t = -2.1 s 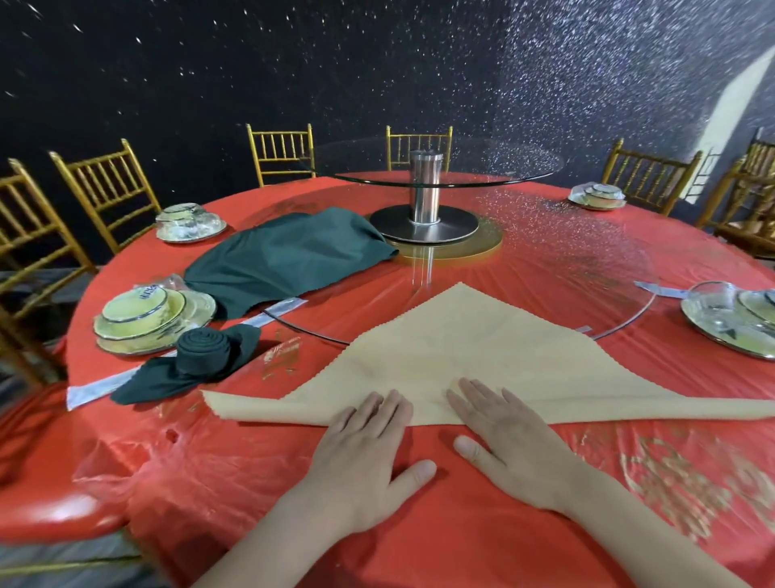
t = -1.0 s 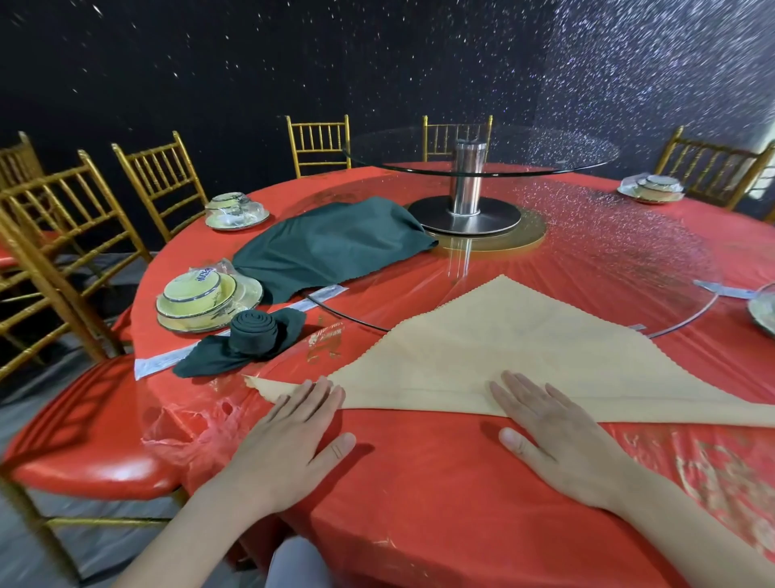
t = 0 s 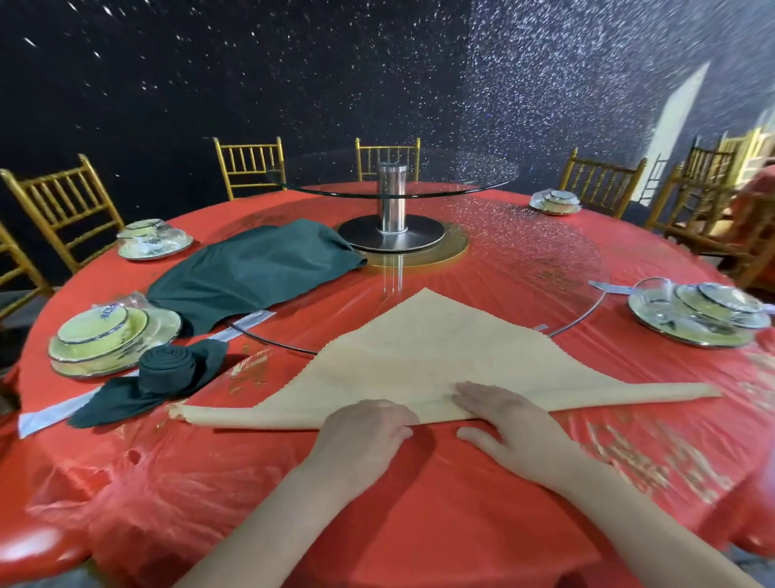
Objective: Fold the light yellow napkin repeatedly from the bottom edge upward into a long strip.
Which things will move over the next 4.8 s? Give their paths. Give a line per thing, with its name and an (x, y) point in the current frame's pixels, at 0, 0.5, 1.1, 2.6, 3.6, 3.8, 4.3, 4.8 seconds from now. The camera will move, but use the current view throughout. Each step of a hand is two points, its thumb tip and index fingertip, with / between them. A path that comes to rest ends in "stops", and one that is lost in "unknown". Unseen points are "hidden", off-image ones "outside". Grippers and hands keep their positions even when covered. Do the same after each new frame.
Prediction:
light yellow cloth napkin: (430, 370) (436, 375) (440, 388) (428, 391) (432, 389) (436, 390) (432, 388) (425, 393)
left hand: (414, 418)/(421, 410) (409, 412)/(408, 421) (403, 407)/(414, 396) (542, 473)/(511, 395) (528, 471)/(496, 394) (489, 482)/(451, 401) (474, 494)/(428, 402) (393, 495)/(368, 405)
right hand: (461, 428)/(453, 395) (514, 416)/(515, 425) (512, 430)/(513, 430) (612, 418)/(592, 378) (513, 431)/(496, 383) (508, 439)/(495, 386) (454, 441)/(429, 390) (451, 440)/(425, 392)

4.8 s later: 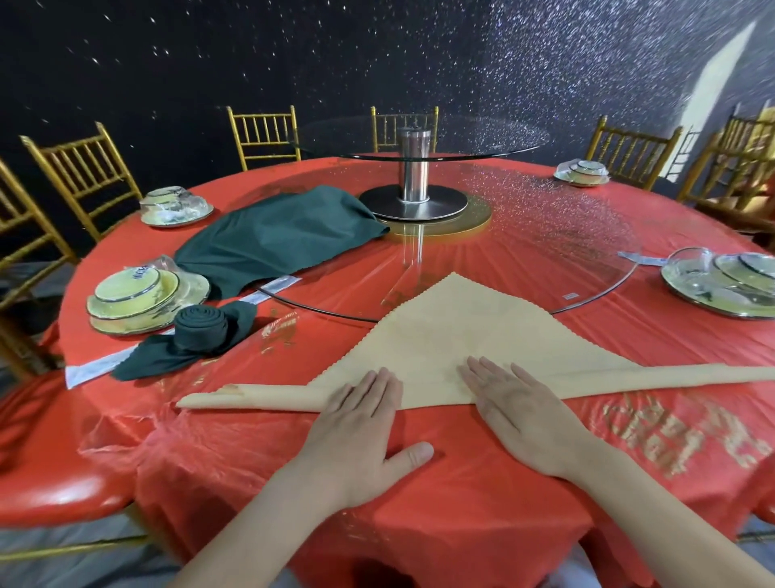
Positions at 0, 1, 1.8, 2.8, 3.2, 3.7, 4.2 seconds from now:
left hand: (428, 448)/(398, 366) (298, 448)/(284, 375) (436, 392)/(440, 392) (428, 376)/(437, 376) (529, 395)/(519, 359) (541, 411)/(523, 359) (542, 414)/(525, 355)
right hand: (485, 399)/(455, 355) (483, 402)/(453, 359) (487, 402)/(471, 359) (529, 381)/(520, 375) (542, 394)/(519, 354) (568, 395)/(558, 348) (619, 382)/(608, 347)

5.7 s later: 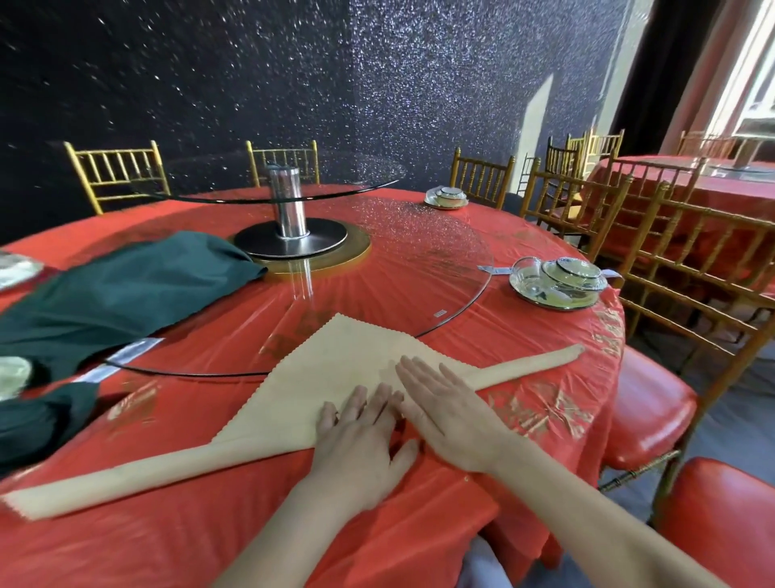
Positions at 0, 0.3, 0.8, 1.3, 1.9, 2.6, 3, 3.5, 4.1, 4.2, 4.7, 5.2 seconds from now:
light yellow cloth napkin: (343, 387) (344, 384) (350, 388) (342, 384) (332, 391) (330, 392) (334, 393) (343, 391) (345, 389) (345, 387) (363, 400) (356, 390)
left hand: (416, 434)/(399, 385) (415, 436)/(386, 379) (350, 454)/(318, 394) (337, 470)/(309, 400) (226, 512)/(200, 428) (143, 533)/(134, 448) (119, 538)/(126, 455) (173, 492)/(153, 430) (312, 432)/(322, 417) (310, 429)/(323, 413) (323, 428)/(335, 419) (417, 424)/(407, 381)
right hand: (405, 404)/(396, 360) (408, 409)/(397, 367) (409, 412)/(395, 365) (333, 441)/(319, 392) (341, 446)/(319, 393) (326, 451)/(317, 396) (336, 446)/(317, 394) (336, 446)/(318, 392) (376, 414)/(363, 381) (406, 405)/(392, 382) (443, 400)/(436, 390) (429, 404)/(417, 374)

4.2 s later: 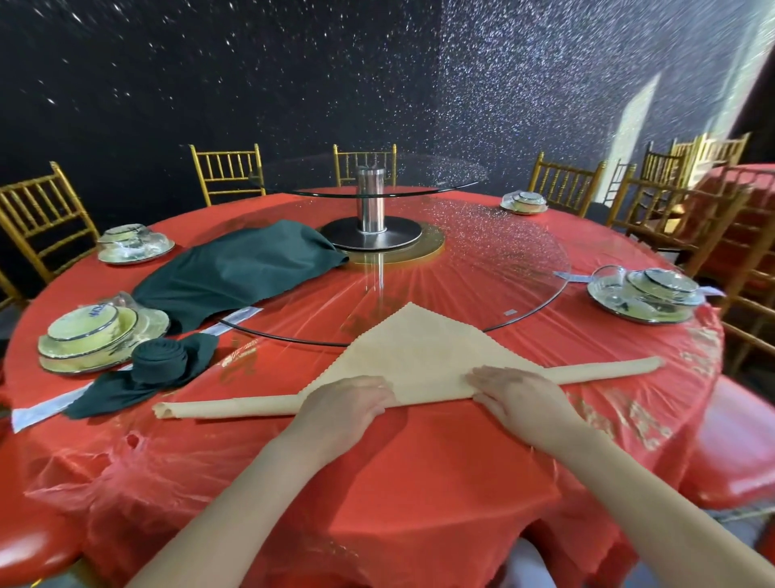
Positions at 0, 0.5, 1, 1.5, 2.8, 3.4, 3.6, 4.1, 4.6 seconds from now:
light yellow cloth napkin: (417, 366) (433, 379) (426, 370) (424, 370) (426, 374) (428, 369) (428, 370) (432, 374) (429, 369)
left hand: (384, 397)/(395, 387) (397, 397)/(407, 391) (483, 408)/(475, 369) (508, 425)/(484, 369) (508, 426)/(487, 368) (505, 424)/(483, 372) (498, 424)/(472, 367) (441, 437)/(405, 375) (433, 442)/(398, 375)
right hand: (472, 391)/(460, 369) (510, 391)/(503, 381) (495, 392)/(485, 365) (507, 404)/(499, 361) (621, 382)/(624, 349) (505, 400)/(500, 353) (496, 397)/(491, 359) (492, 395)/(491, 360) (407, 411)/(408, 371)

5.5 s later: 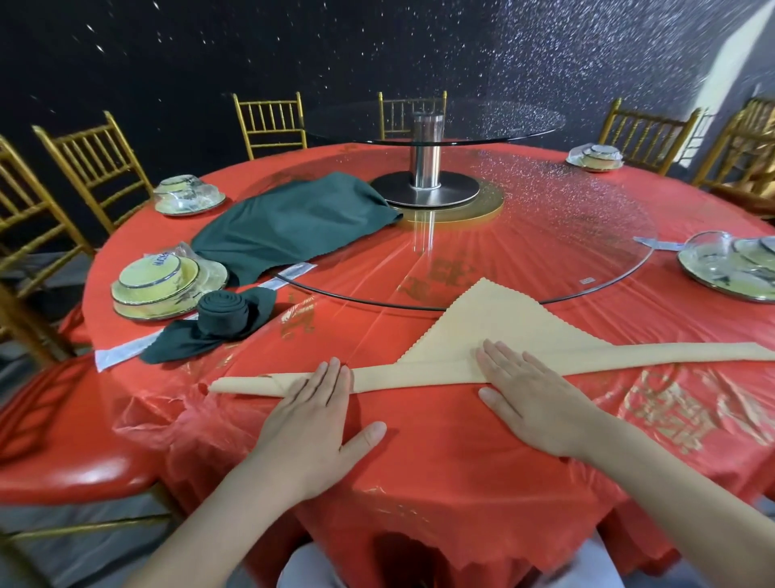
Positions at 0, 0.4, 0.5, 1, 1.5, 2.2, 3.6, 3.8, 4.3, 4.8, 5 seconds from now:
light yellow cloth napkin: (492, 341) (492, 343) (491, 343) (496, 341) (498, 341) (518, 354) (509, 348) (510, 347) (508, 348) (518, 346) (513, 343)
left hand: (380, 430)/(351, 353) (330, 433)/(307, 356) (325, 431)/(304, 358) (433, 402)/(415, 345) (457, 370)/(456, 362) (463, 362)/(477, 352) (597, 396)/(587, 347) (599, 401)/(586, 348) (600, 399)/(586, 351) (589, 399)/(582, 352) (587, 398)/(572, 345)
right hand: (499, 391)/(473, 340) (501, 393)/(472, 339) (501, 393)/(472, 339) (504, 396)/(473, 339) (567, 368)/(554, 345) (586, 361)/(575, 351) (673, 364)/(662, 335) (694, 360)/(682, 333) (734, 350)/(726, 329) (619, 380)/(609, 329) (591, 378)/(577, 334)

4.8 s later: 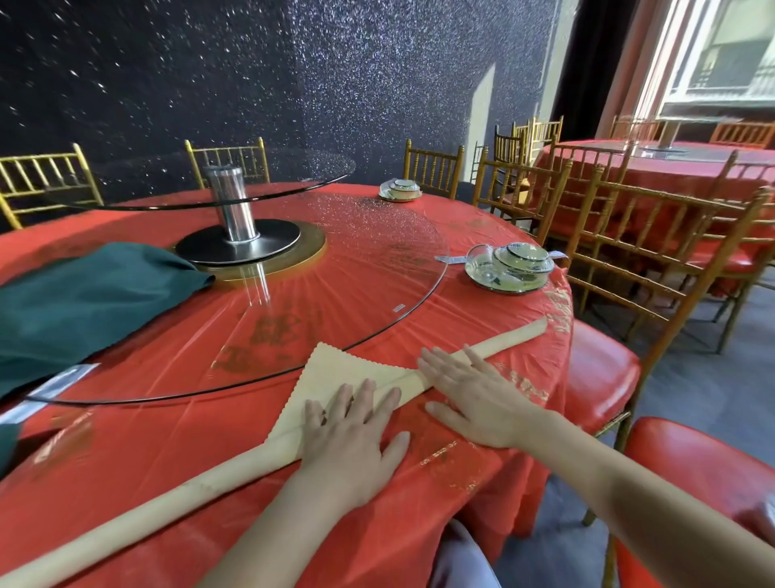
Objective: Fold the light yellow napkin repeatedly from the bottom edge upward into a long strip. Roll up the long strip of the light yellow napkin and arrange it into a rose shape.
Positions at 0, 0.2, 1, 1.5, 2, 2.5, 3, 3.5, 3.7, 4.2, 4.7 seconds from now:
light yellow cloth napkin: (339, 395) (335, 393) (340, 401) (328, 405) (320, 408) (322, 413) (391, 390) (425, 368) (414, 370) (395, 382) (386, 384)
left hand: (407, 428)/(398, 381) (406, 427)/(388, 377) (310, 486)/(280, 419) (308, 492)/(279, 421) (188, 576)/(199, 464) outside/(135, 494) (255, 543)/(259, 466) (300, 498)/(322, 463) (294, 479)/(314, 473) (270, 494)/(292, 485) (267, 478)/(292, 486)
right hand: (424, 402)/(415, 352) (404, 407)/(392, 364) (400, 407)/(388, 367) (313, 469)/(296, 404) (310, 467)/(292, 407) (312, 469)/(295, 409) (379, 414)/(363, 394) (421, 409)/(404, 366) (378, 435)/(365, 384) (262, 516)/(283, 496) (244, 509)/(254, 528)

